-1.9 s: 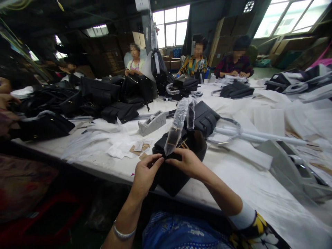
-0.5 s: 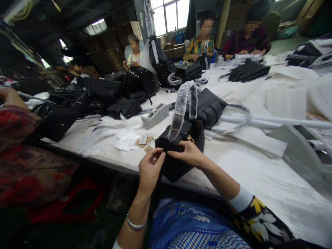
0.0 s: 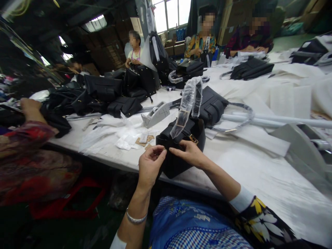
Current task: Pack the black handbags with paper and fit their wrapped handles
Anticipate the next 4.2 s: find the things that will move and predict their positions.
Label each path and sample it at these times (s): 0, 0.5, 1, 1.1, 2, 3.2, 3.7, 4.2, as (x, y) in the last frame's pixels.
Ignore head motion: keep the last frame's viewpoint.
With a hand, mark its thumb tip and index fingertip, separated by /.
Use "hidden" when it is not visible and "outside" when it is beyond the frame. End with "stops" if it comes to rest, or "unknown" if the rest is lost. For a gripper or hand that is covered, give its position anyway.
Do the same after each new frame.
black handbag with wrapped handle: (181, 145) (181, 145) (178, 143) (177, 143) (189, 158) (188, 162) (183, 127) hidden
left hand: (166, 151)/(163, 147) (166, 149)/(162, 145) (165, 147)/(162, 143) (165, 146)/(162, 142) (179, 164)/(175, 158) (184, 169)/(159, 147) (163, 126)/(160, 126) (232, 8)/(227, 8)
right hand: (170, 149)/(168, 147) (169, 147)/(167, 145) (168, 145)/(166, 143) (167, 144)/(166, 144) (182, 164)/(179, 161) (209, 185)/(205, 177) unknown

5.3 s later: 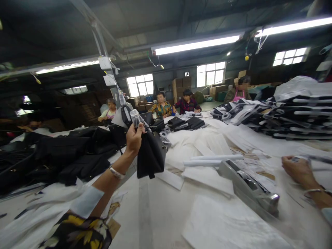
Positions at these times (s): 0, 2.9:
left hand: (143, 123)/(145, 127) (110, 143)/(116, 142)
right hand: (304, 158)/(290, 171) (159, 208)/(170, 178)

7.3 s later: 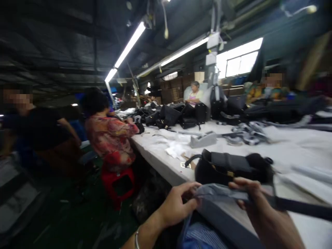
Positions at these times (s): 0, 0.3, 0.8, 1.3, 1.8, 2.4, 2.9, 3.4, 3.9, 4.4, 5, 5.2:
black handbag with gold buckle: (232, 169) (232, 169) (232, 169) (232, 169) (232, 169) (232, 169) (232, 169) (232, 169) (232, 169) (232, 169) (236, 176) (237, 175)
black strap in plastic sleeve: (207, 192) (217, 217) (207, 209) (213, 207) (221, 218) (217, 207) (210, 201) (207, 142) (201, 154) (205, 158) (196, 161) (194, 162)
left hand: (202, 202)/(203, 188) (222, 213)/(212, 229) (200, 208)/(192, 217) (209, 208)/(207, 221) (217, 221)/(205, 229) (199, 204)/(212, 206) (192, 196)/(206, 197) (206, 138)/(200, 142) (235, 147)/(225, 152) (279, 152)/(276, 152) (258, 151)/(256, 149) (256, 151)/(253, 148)
right hand: (245, 185)/(235, 179) (281, 193)/(252, 185) outside outside/(293, 200) outside/(284, 219) outside outside (329, 188)/(306, 188) (311, 164)/(308, 167) (291, 151)/(284, 152) (256, 165)/(251, 156) (253, 162)/(249, 156)

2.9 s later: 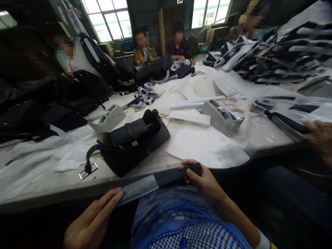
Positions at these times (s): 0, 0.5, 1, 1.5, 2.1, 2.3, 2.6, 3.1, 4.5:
black handbag with gold buckle: (133, 144) (133, 144) (133, 144) (133, 144) (136, 146) (134, 147) (127, 147) (134, 151) (142, 151)
black strap in plastic sleeve: (123, 195) (58, 133) (89, 148) (87, 154) (85, 164) (84, 167) (75, 177) (92, 171) (115, 169)
left hand: (107, 208)/(119, 195) (58, 126)/(67, 135) (125, 114)/(123, 125) (153, 101)/(154, 102) (143, 107)/(143, 107) (141, 109)/(141, 107) (137, 111)/(136, 108) (144, 118)/(145, 118) (152, 128)/(146, 128)
right hand: (187, 170)/(184, 163) (179, 115)/(173, 123) (171, 102)/(172, 105) (159, 96)/(158, 99) (150, 121)/(145, 115) (148, 120)/(144, 116) (145, 115)/(143, 111) (150, 126)/(148, 120) (151, 131)/(149, 126)

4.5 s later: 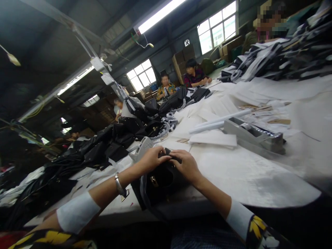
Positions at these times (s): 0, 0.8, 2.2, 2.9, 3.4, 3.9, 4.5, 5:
black strap in plastic sleeve: (144, 196) (145, 207) (146, 202) (149, 199) (148, 199) (151, 202) (150, 205) (150, 207)
left hand: (170, 157)/(166, 157) (174, 166)/(174, 157) (172, 164)/(170, 157) (172, 158)/(169, 160) (172, 162)/(168, 164) (172, 163)/(167, 164) (171, 167)/(169, 163) (171, 170)/(169, 165)
right hand: (171, 160)/(169, 155) (171, 160)/(174, 162) (199, 153)/(197, 154) (173, 161)/(174, 161) (173, 162)/(172, 162) (173, 162)/(174, 162) (172, 164)/(172, 163) (172, 168)/(172, 164)

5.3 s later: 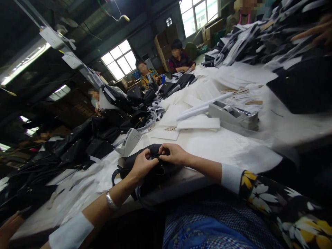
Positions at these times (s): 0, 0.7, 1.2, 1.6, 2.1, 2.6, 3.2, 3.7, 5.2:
black handbag with gold buckle: (150, 172) (142, 170) (139, 177) (139, 177) (139, 177) (139, 177) (139, 177) (140, 177) (160, 176)
black strap in plastic sleeve: (141, 199) (136, 193) (134, 179) (138, 144) (136, 136) (79, 166) (143, 135) (153, 127) (155, 111)
left hand: (161, 158)/(158, 155) (115, 180)/(126, 175) (144, 213)/(150, 209) (106, 214)/(115, 208) (27, 199)/(45, 190) outside (92, 194)/(91, 186) (78, 176)/(81, 165) (145, 147)/(147, 138)
right hand: (161, 157)/(160, 155) (146, 170)/(133, 166) (141, 141)/(131, 137) (116, 206)/(108, 201) (143, 128)/(156, 127) outside/(55, 178) (109, 169)/(128, 171) (111, 164)/(130, 165) (168, 83)/(154, 75)

